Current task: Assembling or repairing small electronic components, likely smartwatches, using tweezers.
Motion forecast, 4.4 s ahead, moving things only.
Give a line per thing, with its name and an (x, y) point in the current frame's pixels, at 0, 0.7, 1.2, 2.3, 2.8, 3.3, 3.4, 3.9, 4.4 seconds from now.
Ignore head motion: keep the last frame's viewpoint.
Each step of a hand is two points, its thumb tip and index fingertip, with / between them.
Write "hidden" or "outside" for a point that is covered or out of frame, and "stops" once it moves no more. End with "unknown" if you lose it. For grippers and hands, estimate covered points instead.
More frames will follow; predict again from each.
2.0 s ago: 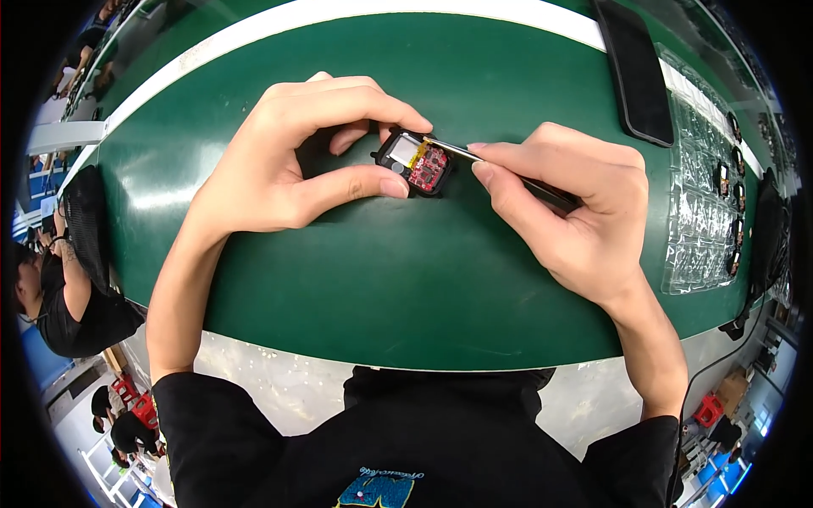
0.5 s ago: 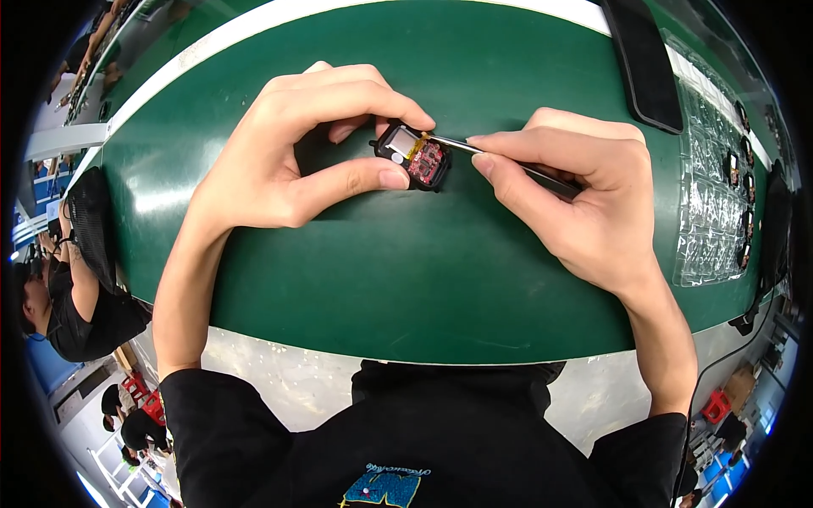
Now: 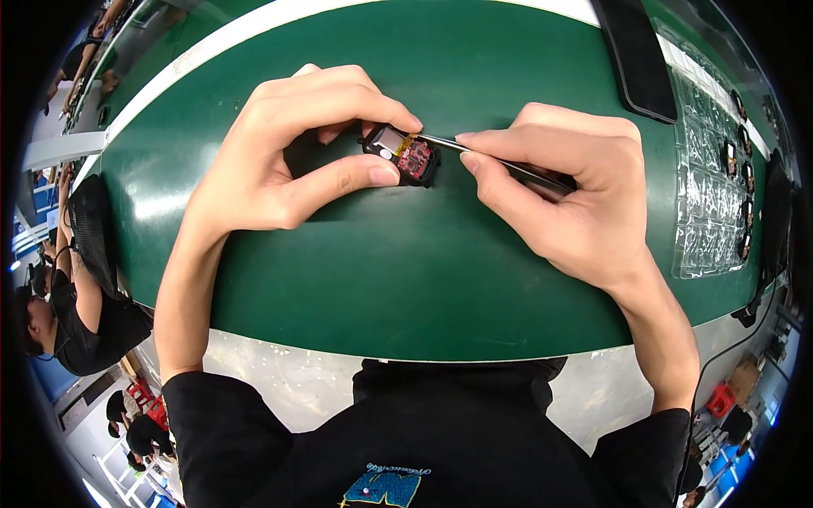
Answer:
metal tweezers: (493, 161) (497, 119) (462, 145) (722, 90) (732, 69) (554, 104) (535, 110) (523, 168) (514, 165)
open black smartwatch case: (401, 155) (411, 155) (435, 154) (713, 84) (719, 87) (727, 90) stops
open black smartwatch case: hidden hidden (57, 144) hidden (202, 7) (429, 127) (423, 132) (442, 158) (439, 162)
left hand: (380, 189)/(404, 127) (390, 196)/(416, 124) (393, 196)/(433, 118) (133, 91)/(124, 86) (214, 20)/outside (420, 177)/(438, 61) (404, 177)/(423, 97) (414, 199)/(446, 126) (410, 204)/(445, 125)
right hand: (483, 159)/(466, 139) (487, 124)/(480, 105) (435, 188)/(443, 123) (709, 84)/(720, 96) (729, 67)/(722, 68) (545, 113)/(524, 90) (535, 122)/(520, 102) (514, 168)/(506, 147) (508, 169)/(504, 154)

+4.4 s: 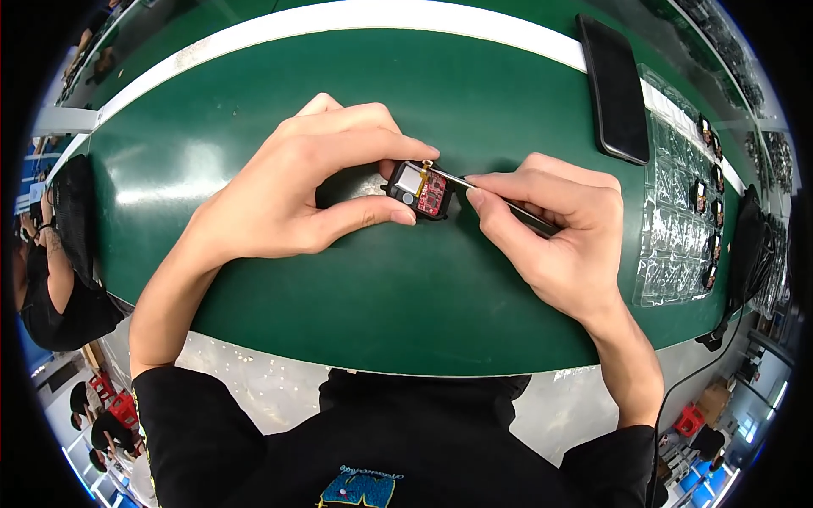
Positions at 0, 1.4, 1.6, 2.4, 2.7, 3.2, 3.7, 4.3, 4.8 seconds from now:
metal tweezers: (489, 197) (486, 208) (484, 208) (492, 198) (480, 179) (471, 168) (439, 165) (709, 162) (709, 179)
open black smartwatch case: (420, 189) (409, 197) (409, 196) (405, 192) (415, 190) (437, 189) (426, 187) (694, 151) (701, 171)
left hand: (390, 226)/(429, 156) (383, 238)/(409, 169) (383, 231)/(407, 172) (379, 228)/(412, 167) (368, 209)/(429, 136) (344, 370)/(315, 377) (354, 360)/(333, 366) (324, 324)/(321, 322) (304, 320)/(293, 319)
right hand: (484, 200)/(481, 186) (478, 209)/(469, 188) (477, 209)/(468, 188) (490, 197)/(488, 185) (444, 209)/(465, 162) (435, 219)/(457, 171) (423, 215)/(443, 168) (683, 163)/(696, 152) (704, 171)/(709, 183)

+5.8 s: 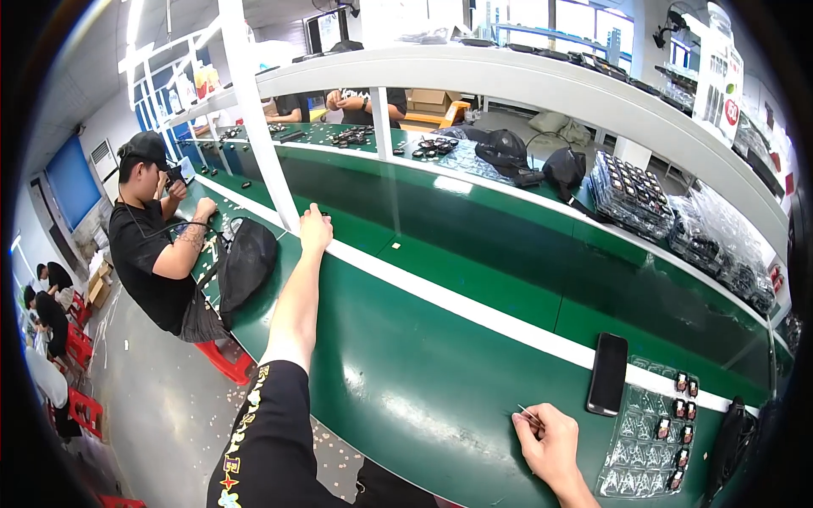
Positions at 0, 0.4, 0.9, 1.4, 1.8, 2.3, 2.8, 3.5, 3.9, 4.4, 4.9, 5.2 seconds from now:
metal tweezers: (531, 418) (551, 409) (543, 402) (530, 403) (524, 423) (523, 422) (515, 413) (520, 422) (519, 423) (517, 425) (529, 420) (527, 411)
open black smartwatch case: (323, 216) (469, 324) (495, 393) (495, 391) (488, 408) stops
left hand: (327, 217)/(316, 208) (453, 334)/(472, 302) (477, 415)/(507, 364) (475, 404)/(500, 375) (472, 424)/(495, 395) (472, 424)/(495, 393) (472, 420)/(495, 393) (468, 422)/(491, 395) (470, 421)/(487, 398) (470, 424)/(486, 397) (466, 424)/(491, 396) (464, 423)/(498, 394)
right hand: (517, 417)/(525, 422) (540, 403)/(542, 403) (539, 405)/(538, 389) (527, 409)/(527, 397) (520, 424)/(520, 421) (517, 420)/(518, 412) (515, 420)/(517, 406) (515, 422)/(513, 412) (514, 422)/(512, 412) (514, 423)/(512, 415) (524, 422)/(523, 413) (513, 420)/(523, 404)

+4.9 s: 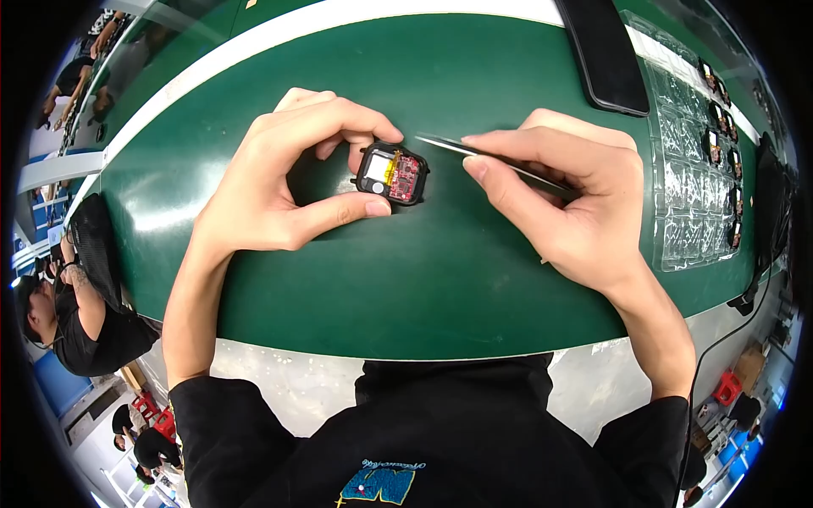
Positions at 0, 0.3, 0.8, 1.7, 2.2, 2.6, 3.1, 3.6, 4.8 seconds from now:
metal tweezers: (490, 160) (477, 143) (452, 186) (725, 169) (720, 136) (489, 160) (466, 173) (490, 133) (471, 164)
open black smartwatch case: (391, 174) (395, 168) (426, 175) (721, 154) (724, 156) stops
open black smartwatch case: hidden hidden hidden (99, 126) (99, 126) (99, 126) (124, 106) (333, 92) (377, 161)
left hand: (377, 217)/(391, 141) (377, 213)/(401, 133) (357, 217)/(394, 136) (363, 202)/(384, 158) (382, 203)/(398, 162) (254, 56)/(251, 46) (131, 102)/(114, 108) (337, 127)/(354, 51) (378, 202)/(391, 134)
right hand: (482, 168)/(471, 151) (457, 173)/(459, 132) (439, 212)/(462, 143) (712, 153)/(720, 160) (702, 128)/(716, 134) (482, 172)/(490, 144) (446, 176)/(449, 143) (454, 136)/(462, 117) (464, 164)/(449, 148)

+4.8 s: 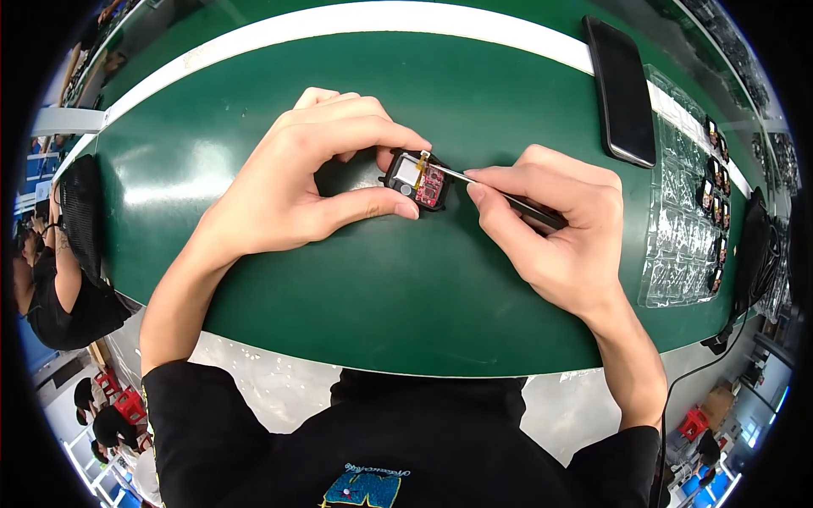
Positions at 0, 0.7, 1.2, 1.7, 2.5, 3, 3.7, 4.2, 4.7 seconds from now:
metal tweezers: (493, 193) (498, 186) (465, 172) (487, 189) (487, 198) (494, 163) (479, 207) (713, 262) (708, 255)
open black smartwatch case: (417, 179) (423, 177) (421, 174) (413, 183) (416, 187) (407, 180) (480, 212) (711, 247) (713, 248)
left hand: (395, 216)/(421, 152) (393, 213)/(416, 142) (387, 209)/(411, 146) (384, 220)/(408, 149) (392, 221)/(411, 162) (383, 221)/(420, 146) (362, 210)/(403, 144) (362, 194)/(395, 149) unknown
right hand: (485, 193)/(476, 175) (488, 186)/(479, 160) (475, 183)/(465, 159) (478, 191)/(468, 172) (481, 197)/(472, 180) (477, 178)/(482, 149) (468, 234)/(496, 179) (701, 249)/(713, 249) (692, 231)/(703, 223)

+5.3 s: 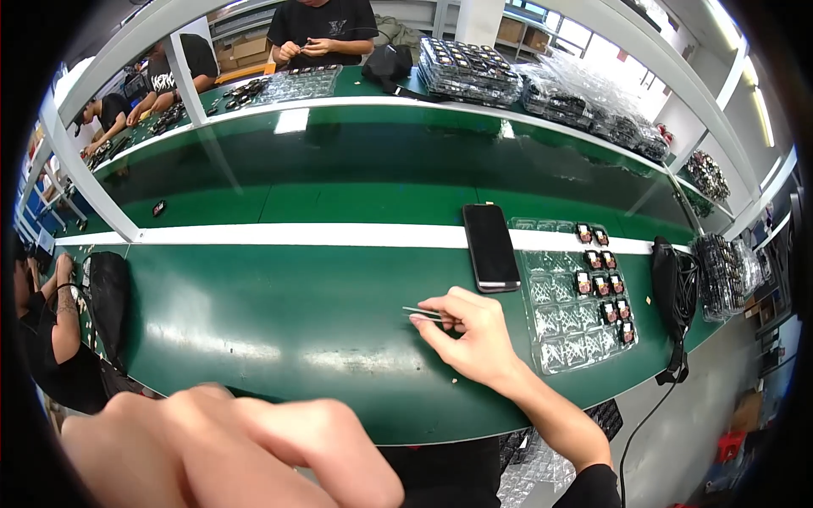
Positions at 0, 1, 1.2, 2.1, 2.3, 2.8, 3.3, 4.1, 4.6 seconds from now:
metal tweezers: (432, 315) (425, 341) (423, 342) (431, 333) (426, 332) (442, 320) (433, 307) (431, 334) (430, 329)
open black smartwatch case: (159, 208) (159, 208) (159, 208) (159, 208) (181, 206) (297, 237) (380, 310) (387, 330) (386, 327)
right hand: (421, 321)/(427, 309) (416, 346)/(419, 334) (415, 347)/(418, 336) (423, 336)/(426, 331) (418, 335)/(420, 332) (424, 322)/(429, 316) (431, 312)/(428, 301) (425, 334)/(423, 330) (426, 332)/(422, 323)

